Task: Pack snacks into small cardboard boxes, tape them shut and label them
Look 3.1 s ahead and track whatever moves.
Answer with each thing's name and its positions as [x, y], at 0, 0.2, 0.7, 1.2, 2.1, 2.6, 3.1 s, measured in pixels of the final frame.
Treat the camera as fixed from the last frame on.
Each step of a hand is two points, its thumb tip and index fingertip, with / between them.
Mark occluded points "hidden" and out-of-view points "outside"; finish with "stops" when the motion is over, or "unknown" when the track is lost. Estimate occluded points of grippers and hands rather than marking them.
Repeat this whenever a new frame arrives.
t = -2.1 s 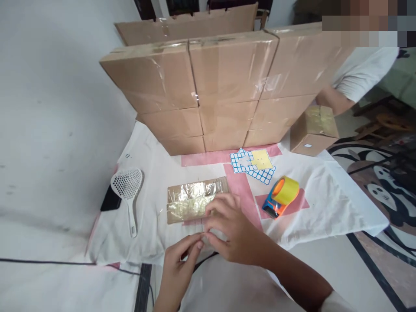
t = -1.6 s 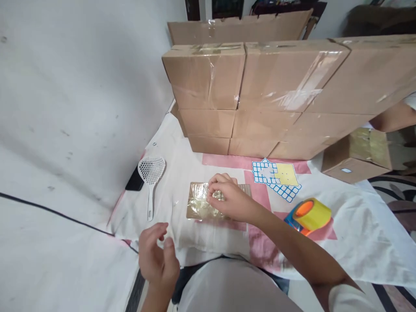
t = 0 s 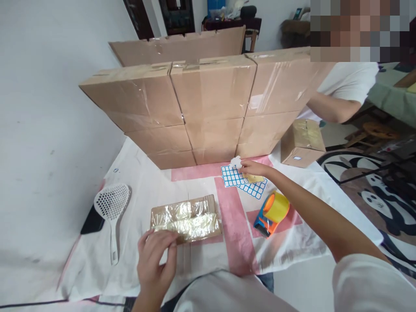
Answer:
small mostly used label sheet: [236, 163] [234, 170] [248, 179] [250, 184] [242, 184] stops
left hand: [172, 241]/[179, 238] [225, 193]/[232, 189] [248, 180]/[245, 180] [246, 184]/[244, 190] [172, 189]/[164, 185] [156, 207]/[153, 212] [157, 207]/[155, 214]
right hand: [239, 171]/[237, 172] [237, 178]/[236, 181] [256, 182]/[260, 190] [258, 179]/[258, 187] [223, 218]/[218, 218] [220, 211]/[216, 208] [220, 210]/[215, 207]

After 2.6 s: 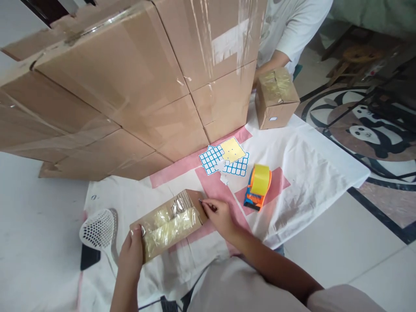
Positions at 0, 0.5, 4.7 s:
left hand: [136, 225]/[140, 227] [137, 225]/[142, 229] [51, 222]/[54, 217]
right hand: [204, 204]/[199, 202] [204, 203]/[199, 202] [79, 184]/[82, 176]

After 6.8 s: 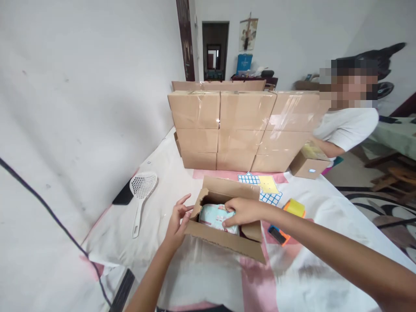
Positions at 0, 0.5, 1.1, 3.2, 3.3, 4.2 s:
small taped cardboard box: [228, 222] [224, 224] [223, 230] [220, 211] [219, 214] [219, 209]
left hand: [188, 213]/[188, 213] [198, 235]/[193, 221] [195, 237]/[191, 226] unknown
right hand: [223, 226]/[234, 216] [220, 207]/[227, 208] [210, 225]/[218, 217] [236, 203]/[228, 197] [244, 197]/[239, 182] unknown

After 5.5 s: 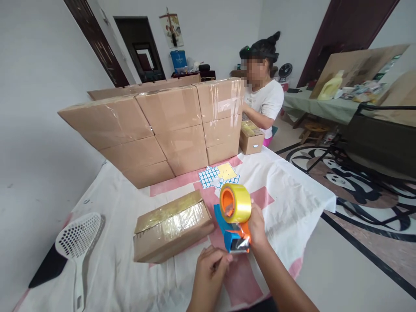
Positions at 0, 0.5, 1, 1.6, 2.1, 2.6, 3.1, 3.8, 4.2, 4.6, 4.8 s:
tape dispenser with yellow tape: [234, 217] [260, 208] [245, 200] stops
small mostly used label sheet: [216, 181] [216, 181] [216, 181] [216, 181] [216, 181] [216, 181] [215, 179] [213, 172] [218, 175] [217, 177] [216, 174]
left hand: [232, 254]/[233, 269] [188, 264]/[193, 265] [176, 265]/[180, 259] [187, 269]/[195, 262] [102, 308]/[91, 301] [152, 255]/[152, 242] [158, 251]/[152, 240] [159, 251]/[152, 238] stops
right hand: [247, 198]/[244, 209] [262, 197]/[255, 193] [245, 194]/[247, 187] [184, 267]/[184, 278] [133, 238]/[132, 248] [159, 196]/[158, 182] [225, 180]/[220, 175] [218, 172]/[215, 173] [226, 180]/[221, 176] [224, 182]/[222, 183] [221, 180]/[220, 178]

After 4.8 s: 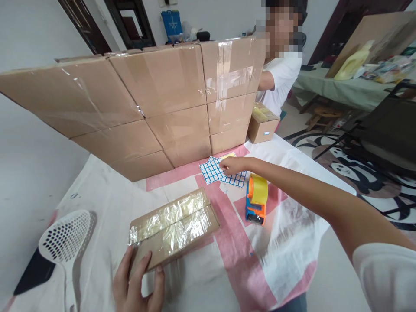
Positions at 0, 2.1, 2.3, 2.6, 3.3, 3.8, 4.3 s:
small taped cardboard box: [174, 226] [184, 224] [184, 223] [183, 224] [316, 162] [299, 152] [280, 140]
right hand: [227, 174]/[226, 172] [226, 244]/[223, 208] [223, 246]/[220, 210] [226, 279]/[225, 221] [333, 191]/[341, 175] unknown

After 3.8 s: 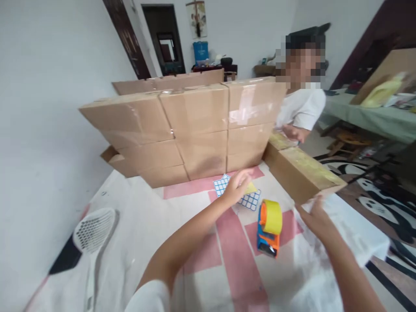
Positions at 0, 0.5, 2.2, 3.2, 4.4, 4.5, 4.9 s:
small taped cardboard box: [316, 186] [301, 173] stops
small cardboard box with torn flaps: hidden [113, 154] hidden [202, 249] [200, 253] [199, 254] [195, 243]
flat silvery snack packets: hidden hidden [225, 235] [196, 242] [192, 242] [189, 239] [196, 226]
left hand: [248, 177]/[250, 173] [113, 176]/[111, 168] unknown

